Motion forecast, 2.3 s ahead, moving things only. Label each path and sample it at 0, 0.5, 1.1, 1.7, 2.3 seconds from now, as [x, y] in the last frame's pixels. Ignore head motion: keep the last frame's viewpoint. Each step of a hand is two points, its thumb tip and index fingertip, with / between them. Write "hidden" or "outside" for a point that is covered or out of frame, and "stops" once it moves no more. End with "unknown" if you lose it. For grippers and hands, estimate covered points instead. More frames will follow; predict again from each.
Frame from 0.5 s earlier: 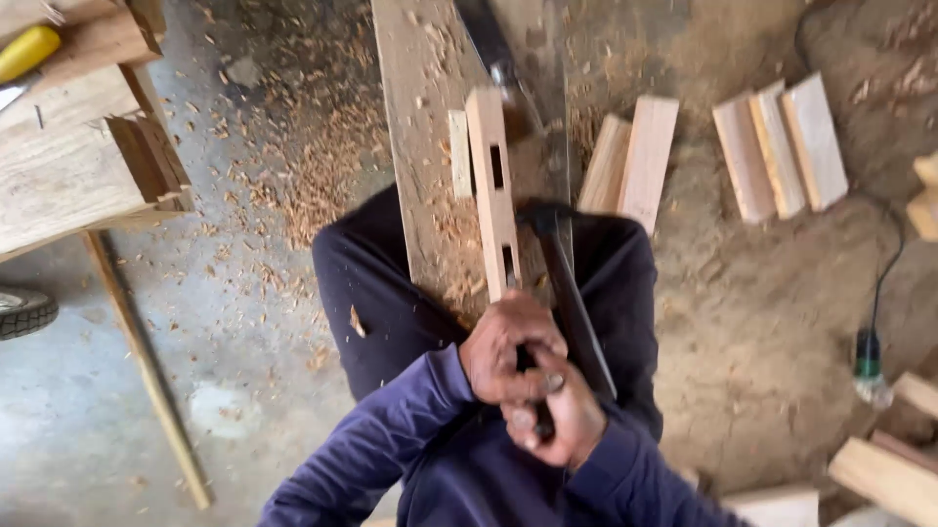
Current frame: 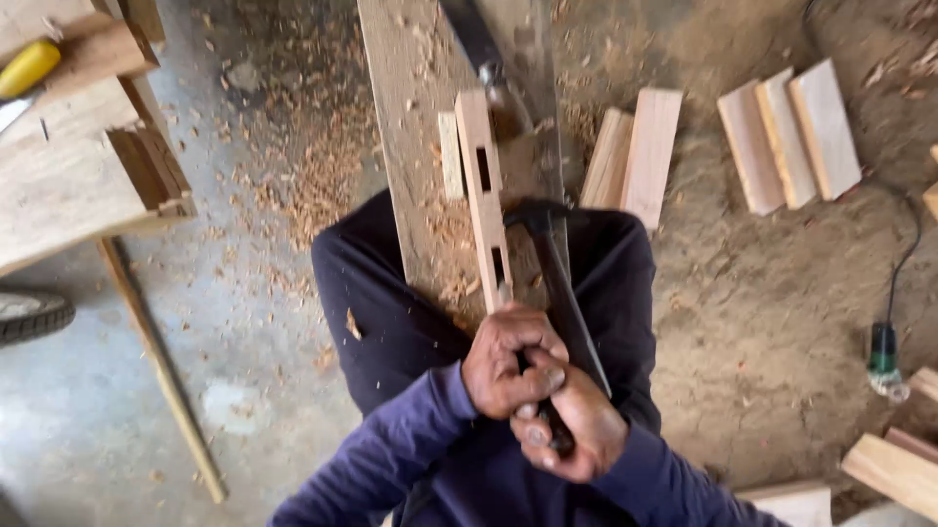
left hand: [551, 378]/[551, 359] [552, 345]/[549, 349] [558, 352]/[549, 352] [544, 360]/[536, 359] [547, 370]/[538, 364]
right hand: [532, 351]/[525, 380] [520, 341]/[524, 364] [527, 337]/[525, 376] [517, 345]/[507, 365] [518, 349]/[516, 380]

